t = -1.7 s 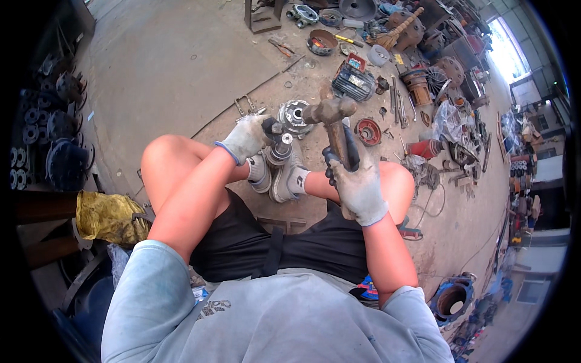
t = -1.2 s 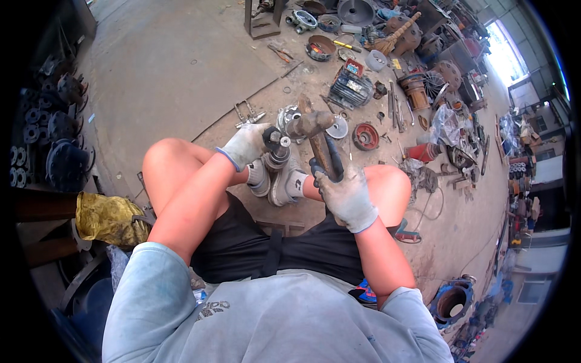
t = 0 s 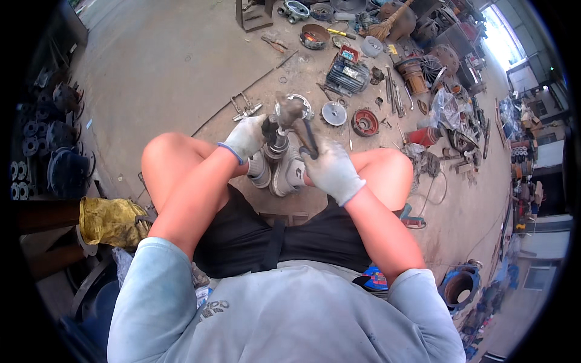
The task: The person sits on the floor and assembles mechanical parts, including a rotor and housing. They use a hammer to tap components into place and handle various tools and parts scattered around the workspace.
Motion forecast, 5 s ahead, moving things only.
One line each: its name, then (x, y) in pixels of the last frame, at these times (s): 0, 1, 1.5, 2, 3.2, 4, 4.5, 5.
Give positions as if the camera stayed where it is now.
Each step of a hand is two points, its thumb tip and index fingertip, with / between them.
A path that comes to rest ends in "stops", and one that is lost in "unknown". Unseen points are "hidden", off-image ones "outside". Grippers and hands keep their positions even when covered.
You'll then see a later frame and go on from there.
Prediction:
ball-peen hammer with wooden handle: (299, 127) (346, 135) (311, 138) (349, 142) (350, 96) (363, 132) (334, 84) (387, 124)
short steel chisel: (272, 130) (289, 124) (285, 125) (277, 99) (276, 118) (272, 95) (236, 79) (302, 104)
left hand: (266, 130)/(269, 121) (294, 135)/(293, 126) (288, 134)/(290, 123) (276, 105)/(282, 95) (267, 127)/(277, 117) (270, 87)/(270, 78) (231, 72)/(230, 68) (301, 112)/(306, 103)
right hand: (304, 150)/(311, 127) (342, 164)/(354, 133) (319, 163)/(329, 133) (339, 173)/(347, 144) (336, 136)/(347, 101) (345, 143)/(348, 130) (296, 85)/(305, 71) (355, 123)/(359, 108)

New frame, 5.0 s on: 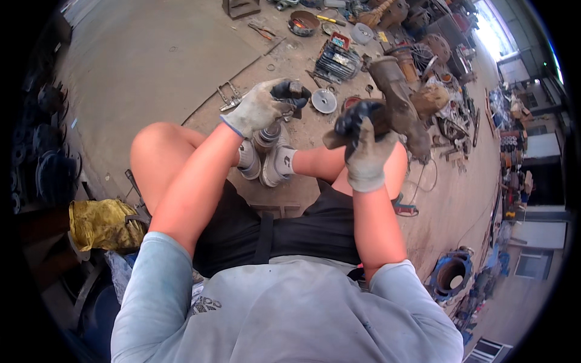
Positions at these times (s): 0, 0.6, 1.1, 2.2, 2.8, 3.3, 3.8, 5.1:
ball-peen hammer with wooden handle: (386, 116) (393, 162) (332, 133) (332, 128) (340, 128) (340, 128) (299, 115) (361, 142)
short steel chisel: (294, 94) (287, 113) (286, 117) (289, 113) (272, 110) (274, 110) (273, 107) (285, 115)
left hand: (294, 103)/(298, 93) (279, 124)/(290, 116) (281, 129)/(291, 118) (284, 123)/(295, 115) (261, 115)/(274, 102) (265, 117)/(274, 106) (265, 116)/(276, 108) (287, 123)/(289, 110)
right hand: (354, 116)/(356, 99) (361, 168)/(367, 155) (324, 157)/(323, 144) (322, 152)/(324, 141) (331, 148)/(328, 137) (330, 151)/(327, 136) (299, 132)/(302, 121) (345, 164)/(348, 150)

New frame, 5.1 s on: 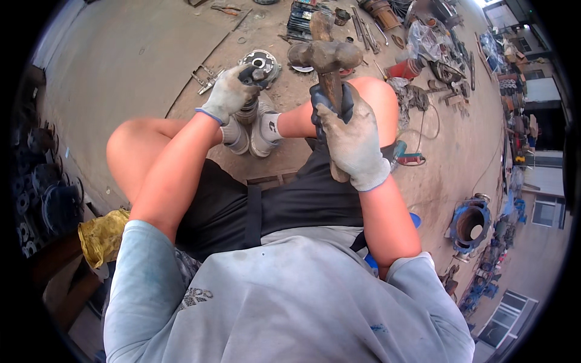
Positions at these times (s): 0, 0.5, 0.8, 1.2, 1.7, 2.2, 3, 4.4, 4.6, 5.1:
ball-peen hammer with wooden handle: (330, 80) (293, 73) (276, 60) (284, 74) (324, 70) (308, 71) (281, 79) (258, 76) (296, 74) (315, 76)
short steel chisel: (254, 78) (253, 78) (251, 79) (255, 82) (229, 66) (228, 91) (233, 86) (234, 83) (235, 74) (258, 76)
left hand: (258, 85)/(257, 73) (256, 89)/(255, 78) (256, 89)/(254, 80) (260, 87)/(256, 78) (229, 77)/(232, 63) (221, 100)/(228, 85) (228, 95)/(229, 86) (236, 94)/(237, 81) (232, 87)/(231, 71) (261, 87)/(257, 71)
right hand: (316, 108)/(317, 92) (286, 102)/(295, 96) (275, 87)/(287, 72) (280, 94)/(290, 87) (310, 100)/(311, 84) (297, 101)/(299, 86) (275, 113)/(285, 93) (263, 101)/(273, 83) (289, 102)/(292, 90) (306, 109)/(308, 94)

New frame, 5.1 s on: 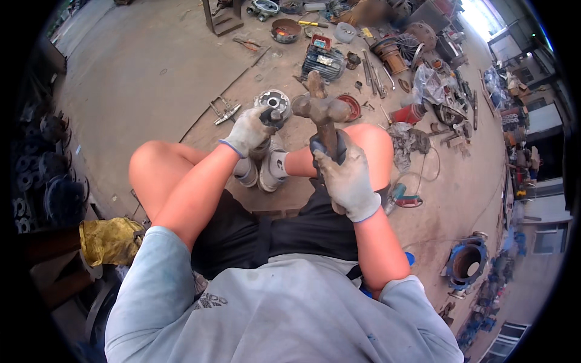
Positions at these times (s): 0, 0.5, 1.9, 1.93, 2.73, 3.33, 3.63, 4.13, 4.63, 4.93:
ball-peen hammer with wooden handle: (325, 127) (300, 125) (323, 116) (323, 116) (301, 130) (267, 114) (297, 84) (332, 115) (323, 119) (298, 116)
short steel chisel: (274, 117) (265, 123) (250, 100) (250, 101) (251, 122) (251, 121) (255, 119) (252, 98) (269, 116) (267, 117)
left hand: (276, 128)/(273, 113) (270, 130)/(267, 123) (255, 113)/(256, 104) (251, 113)/(252, 102) (246, 130)/(251, 120) (251, 129)/(253, 120) (248, 126)/(249, 119) (256, 110)/(256, 96) (272, 126)/(271, 116) (271, 127)/(269, 119)
right hand: (315, 155)/(318, 142) (296, 152)/(305, 142) (310, 138)/(312, 130) (310, 137)/(312, 130) (294, 153)/(298, 142) (270, 133)/(277, 116) (270, 122)/(287, 93) (314, 144)/(318, 130) (308, 149)/(308, 145) (291, 142)/(298, 136)

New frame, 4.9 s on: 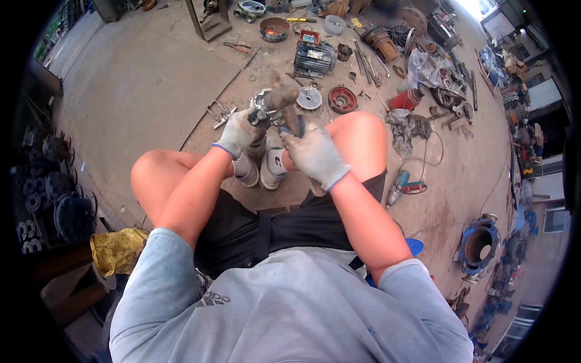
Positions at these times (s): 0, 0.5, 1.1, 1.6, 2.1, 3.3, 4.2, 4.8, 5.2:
ball-peen hammer with wooden handle: (288, 113) (345, 67) (308, 113) (305, 123) (286, 126) (314, 39) (310, 120) (286, 122) (351, 64)
short steel chisel: (261, 117) (262, 119) (248, 102) (248, 120) (250, 120) (250, 120) (263, 116) (264, 119) (263, 121)
left hand: (265, 126)/(263, 119) (263, 128)/(264, 117) (251, 115)/(254, 103) (241, 131)/(248, 120) (243, 128)/(248, 120) (244, 130)/(248, 120) (270, 129)/(270, 117) (266, 131)/(265, 120) (264, 129)/(265, 120)
right hand: (283, 138)/(291, 132) (286, 121)/(293, 102) (298, 140)/(300, 128) (295, 146)/(296, 142) (283, 150)/(284, 145) (270, 91)/(284, 67) (303, 146)/(305, 138) (284, 144)/(289, 144) (292, 118)/(301, 106)

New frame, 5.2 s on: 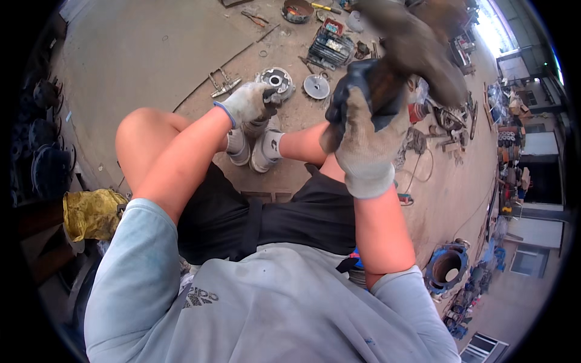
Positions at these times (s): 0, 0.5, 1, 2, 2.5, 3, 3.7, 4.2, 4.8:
ball-peen hammer with wooden handle: (395, 68) (341, 106) (332, 115) (283, 96) (337, 104) (330, 106) (377, 72) (329, 106) (308, 110)
short steel chisel: (273, 100) (273, 81) (259, 95) (256, 93) (281, 86) (273, 98) (274, 102) (259, 73) (255, 102)
left hand: (272, 109)/(276, 99) (275, 96)/(278, 82) (248, 101)/(255, 92) (254, 101)/(263, 89) (281, 98)/(285, 88) (271, 112)/(273, 101) (269, 112)/(274, 102) (261, 90)/(267, 78) (247, 109)/(249, 101)
right hand: (317, 106)/(328, 95) (320, 126)/(324, 123) (315, 136)/(317, 131) (284, 121)/(293, 107) (320, 131)/(325, 124) (315, 129)/(318, 127) (304, 111)/(319, 98) (311, 135)/(317, 122) (294, 138)/(301, 126)

